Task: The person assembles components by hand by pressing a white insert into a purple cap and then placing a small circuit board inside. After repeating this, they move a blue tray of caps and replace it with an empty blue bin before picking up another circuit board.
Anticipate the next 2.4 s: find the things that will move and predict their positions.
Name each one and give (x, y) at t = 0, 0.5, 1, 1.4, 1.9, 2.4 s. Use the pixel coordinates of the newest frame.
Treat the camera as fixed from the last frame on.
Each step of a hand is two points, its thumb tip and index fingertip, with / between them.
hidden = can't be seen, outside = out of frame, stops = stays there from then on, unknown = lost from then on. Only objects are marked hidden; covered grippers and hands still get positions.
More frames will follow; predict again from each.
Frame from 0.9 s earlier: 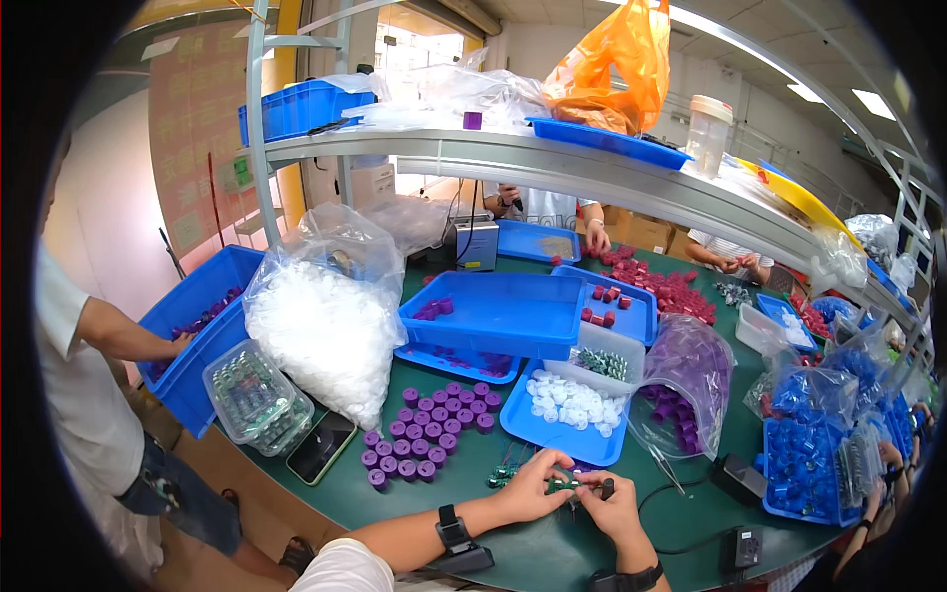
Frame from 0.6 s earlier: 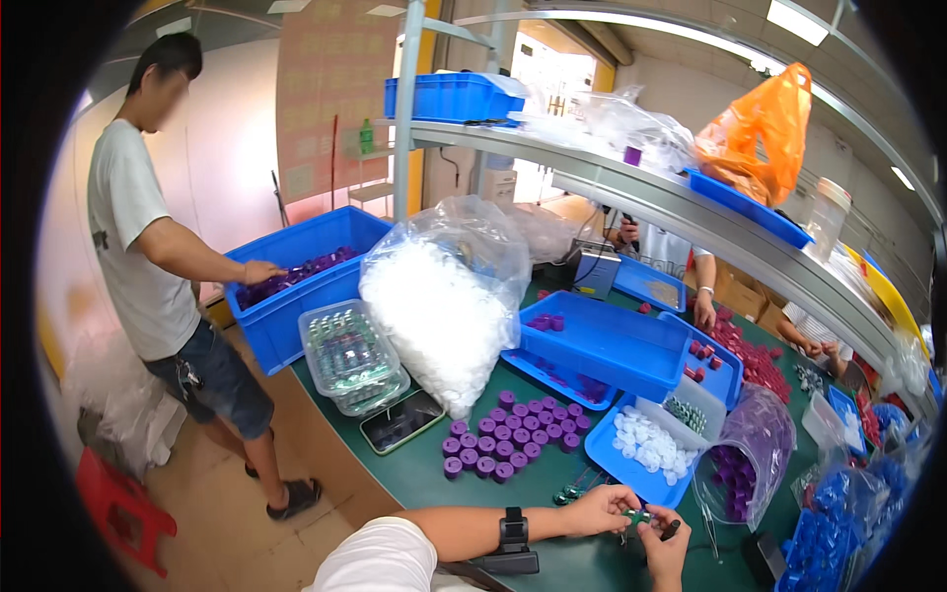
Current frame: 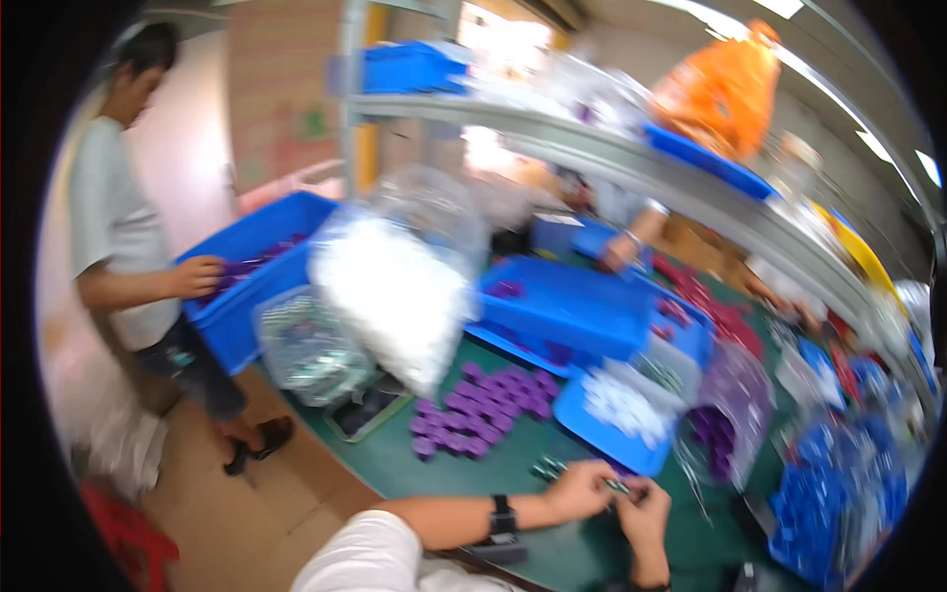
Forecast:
small black tool: (642, 493) (646, 495) (599, 471) (602, 468) (620, 475) (627, 473)
small green circuit board: hidden hidden (577, 460) (577, 448) (602, 464) (604, 464)
left hand: (614, 489)/(614, 482) (596, 503)/(615, 477) (564, 456)/(564, 451) (572, 455)/(578, 443) (592, 460)/(595, 453) (598, 468)/(600, 456)
right hand: (617, 491)/(623, 486) (632, 496)/(641, 482) (587, 475)/(589, 455) (591, 467)/(595, 451) (608, 471)/(613, 462) (608, 473)/(608, 467)

